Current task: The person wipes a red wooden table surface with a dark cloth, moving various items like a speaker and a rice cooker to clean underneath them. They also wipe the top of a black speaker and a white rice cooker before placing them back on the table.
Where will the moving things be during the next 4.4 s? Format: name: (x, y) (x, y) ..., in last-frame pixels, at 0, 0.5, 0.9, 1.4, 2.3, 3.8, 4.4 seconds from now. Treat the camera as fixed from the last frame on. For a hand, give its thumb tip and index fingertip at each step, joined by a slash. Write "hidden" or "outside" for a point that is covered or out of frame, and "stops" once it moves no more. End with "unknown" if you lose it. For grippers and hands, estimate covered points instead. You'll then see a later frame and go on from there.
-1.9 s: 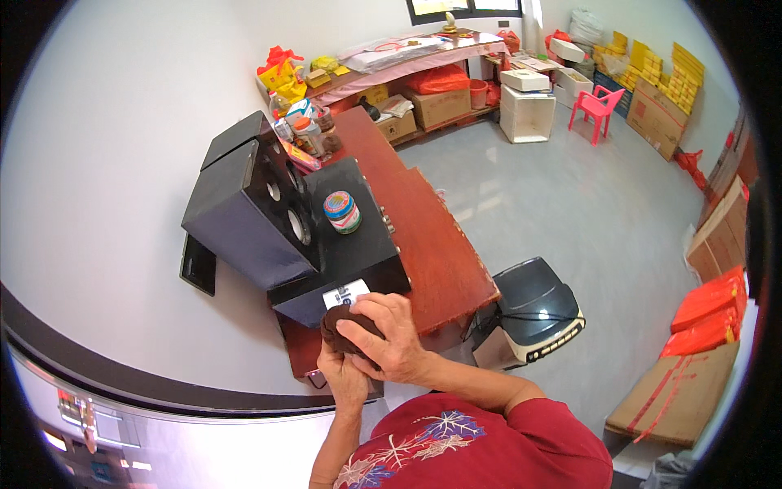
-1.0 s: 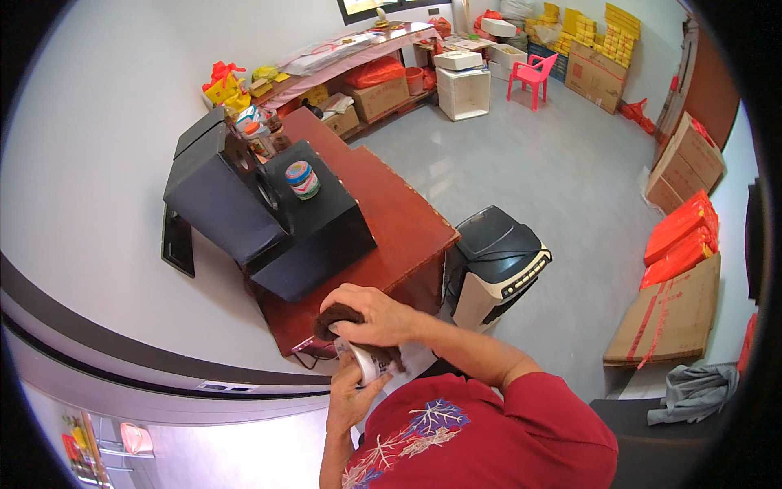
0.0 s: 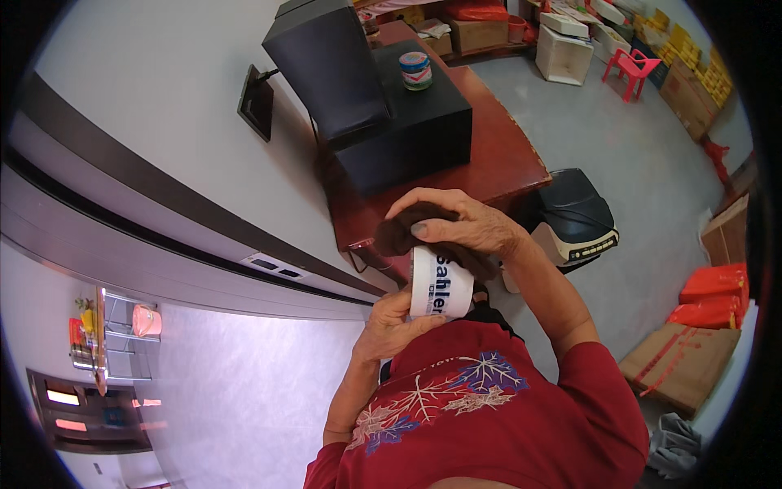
dark brown cloth: (422, 229) (439, 243) (423, 233) (421, 263) (430, 267) (426, 289) (442, 240)
white printed tape roll: (440, 282) (388, 230) (386, 225) (396, 224) (403, 233) (388, 226) (414, 190)
left hand: (442, 320)/(442, 301) (349, 260)/(367, 237) (373, 239)/(386, 216) (352, 247)/(383, 219) (393, 257)/(409, 243) (400, 249)/(399, 243) (416, 225)/(409, 206)
right hand: (416, 235)/(395, 222) (426, 238)/(429, 207) (425, 254)/(425, 210) (429, 276)/(423, 254) (435, 288)/(423, 266) (413, 271)/(406, 268) (439, 245)/(428, 219)

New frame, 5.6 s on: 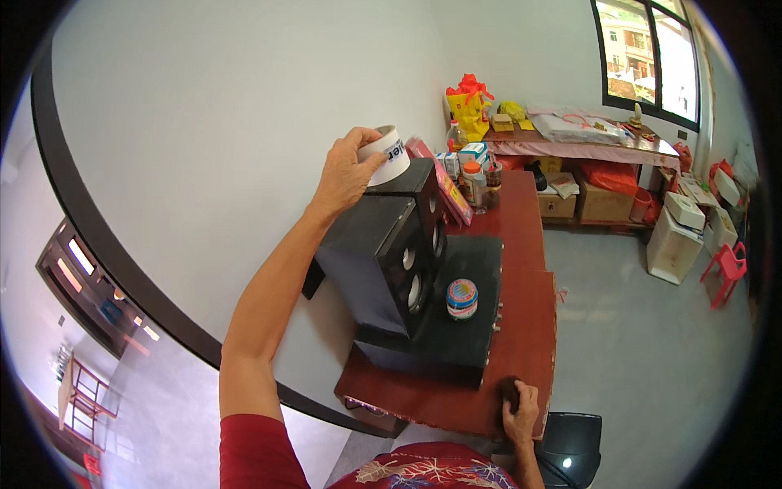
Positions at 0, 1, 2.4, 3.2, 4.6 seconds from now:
dark brown cloth: (510, 392) (503, 394) (502, 394) (474, 233) (456, 305)
glass jar with blue lid: (462, 298) hidden (359, 189) stops
left hand: (382, 157)/(376, 141) (461, 308)/(479, 284) (368, 201)/(352, 151) (380, 349)/(343, 325) (389, 344)/(361, 320)
right hand: (509, 402)/(517, 384) (504, 408)/(513, 385) (503, 406)/(513, 384) (477, 235)/(480, 219) (470, 320)/(448, 313)

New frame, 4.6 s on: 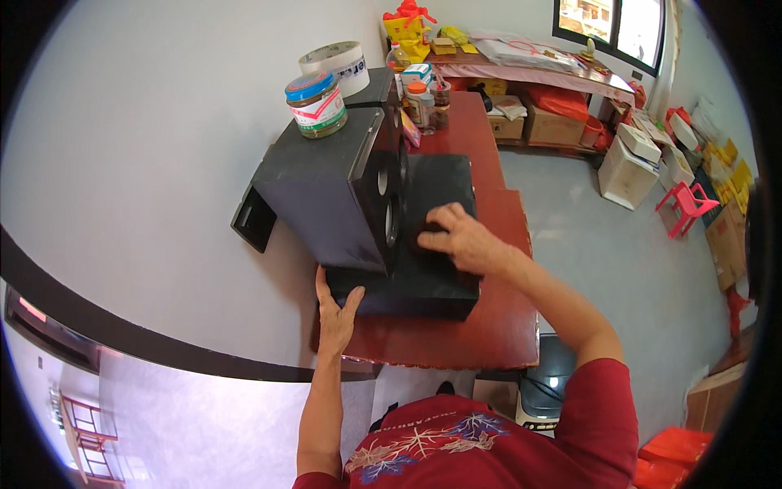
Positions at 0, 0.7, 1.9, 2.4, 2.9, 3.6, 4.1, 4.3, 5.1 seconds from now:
dark brown cloth: (430, 232) (418, 167) (475, 244) (435, 275) (411, 287) (373, 320) (489, 324) (428, 316) (475, 341)
left hand: (362, 288)/(323, 265) (359, 289)/(319, 269) (363, 283)/(322, 262) (354, 320)/(333, 294) (346, 406)/(345, 389) (349, 425)/(349, 409) (317, 438)/(318, 429) (313, 443)/(314, 433) (370, 441)/(367, 429)
right hand: (448, 248)/(423, 242) (425, 176)/(407, 170) (484, 264)/(459, 237) (451, 296)/(431, 273) (414, 310)/(395, 279) (374, 335)/(365, 318) (476, 333)/(493, 317) (418, 329)/(436, 311) (477, 363)/(478, 342)

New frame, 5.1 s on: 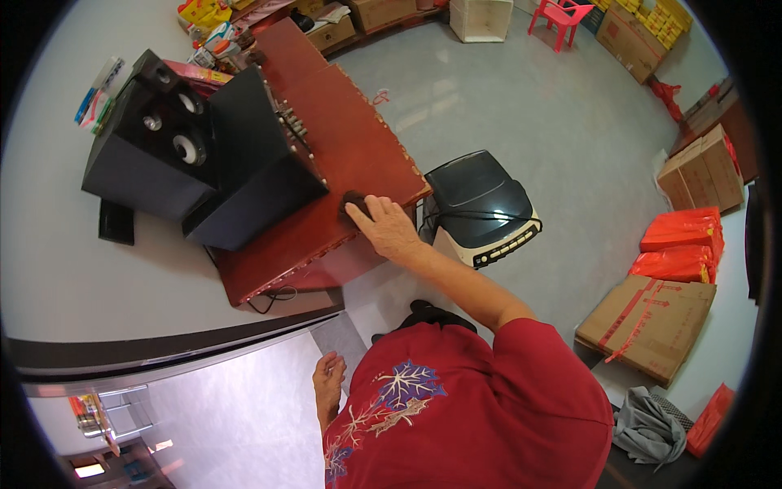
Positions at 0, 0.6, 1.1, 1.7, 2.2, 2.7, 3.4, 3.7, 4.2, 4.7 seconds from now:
dark brown cloth: (353, 205) (492, 188) (461, 209) (456, 152) (427, 193) (498, 180) (488, 223) (511, 211) (435, 210) (486, 210)
black power cord: (479, 215) (479, 215) (426, 224) (414, 322) stops
left hand: (342, 363)/(336, 354) (395, 329)/(388, 319) (458, 243)/(448, 222) (488, 256)/(442, 254) (494, 256)/(434, 257) (492, 250)/(434, 249) (438, 255)/(443, 259) (449, 312)/(448, 316) (461, 338)/(460, 339) (453, 342)/(454, 343)
right hand: (372, 225)/(355, 204) (496, 205)/(484, 188) (470, 222)/(453, 214) (467, 170)/(456, 160) (440, 202)/(427, 198) (505, 193)/(495, 176) (504, 231)/(489, 222) (521, 223)/(508, 209) (444, 222)/(431, 220) (498, 212)/(485, 211)

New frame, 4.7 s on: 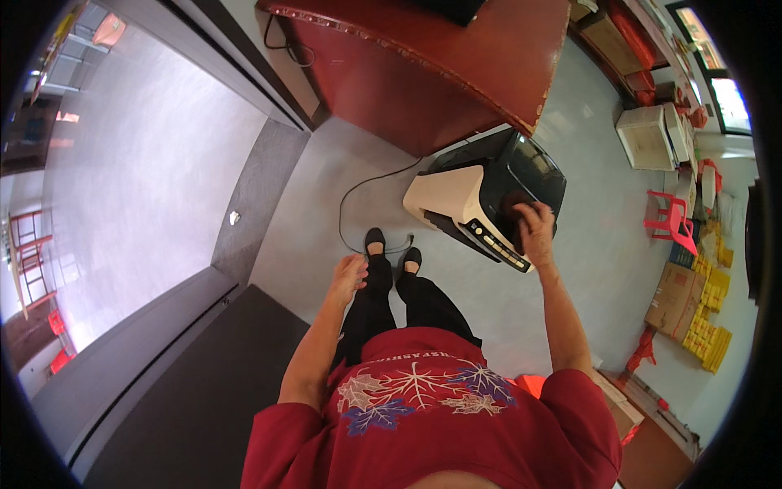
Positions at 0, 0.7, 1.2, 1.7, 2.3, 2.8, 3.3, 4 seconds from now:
dark brown cloth: (517, 209) (524, 191) (528, 191) (525, 194) (523, 206) (476, 251) (502, 304) (528, 254)
black power cord: (342, 205) (342, 205) (342, 205) (342, 222) (376, 186) (430, 189) (450, 261) (450, 225)
left hand: (362, 255)/(359, 256) (393, 277)/(385, 271) (386, 275)/(384, 261) (354, 272)/(348, 272) (372, 206)/(358, 216) (466, 223)/(449, 226) (434, 247)/(433, 239) (442, 210)/(438, 212)
right hand: (521, 222)/(516, 207) (525, 208)/(527, 188) (528, 209)/(530, 190) (524, 214)/(528, 193) (515, 224)/(520, 206) (477, 270)/(477, 251) (507, 305)/(504, 286) (532, 262)/(529, 242)

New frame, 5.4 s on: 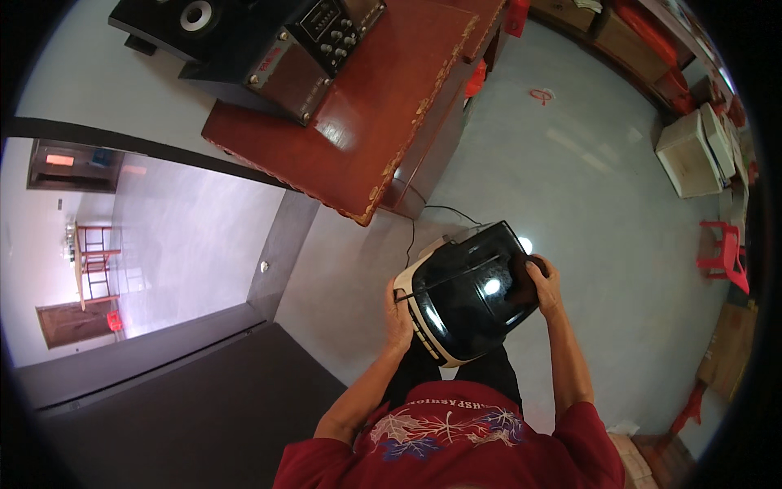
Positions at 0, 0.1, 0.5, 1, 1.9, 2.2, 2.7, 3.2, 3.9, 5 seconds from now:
dark brown cloth: (533, 268) (545, 270) (569, 231) (579, 191) (568, 257) (594, 349) (605, 346) (686, 238) (576, 147) (597, 178)
black and cream appliance: (469, 293) (479, 293) (517, 271) (541, 243) (543, 239) stops
black power cord: (446, 279) (455, 284) (494, 274) (451, 264) (523, 274) (612, 219) (594, 248) (620, 214) (542, 161) (481, 225)
left hand: (402, 291)/(396, 277) (415, 292)/(410, 279) (459, 290)/(447, 279) (436, 306)/(445, 310) (548, 337)/(552, 326) (645, 260)/(653, 267) (582, 147)/(583, 158) (480, 197)/(486, 204) (431, 294)/(436, 288) (458, 309)/(462, 320)
right hand: (529, 263)/(528, 257) (541, 264)/(540, 259) (569, 224)/(566, 218) (578, 183)/(575, 183) (569, 269)/(571, 247) (597, 336)/(587, 300) (607, 347)/(602, 338) (690, 237)/(684, 221) (582, 147)/(576, 129) (605, 168)/(596, 161)

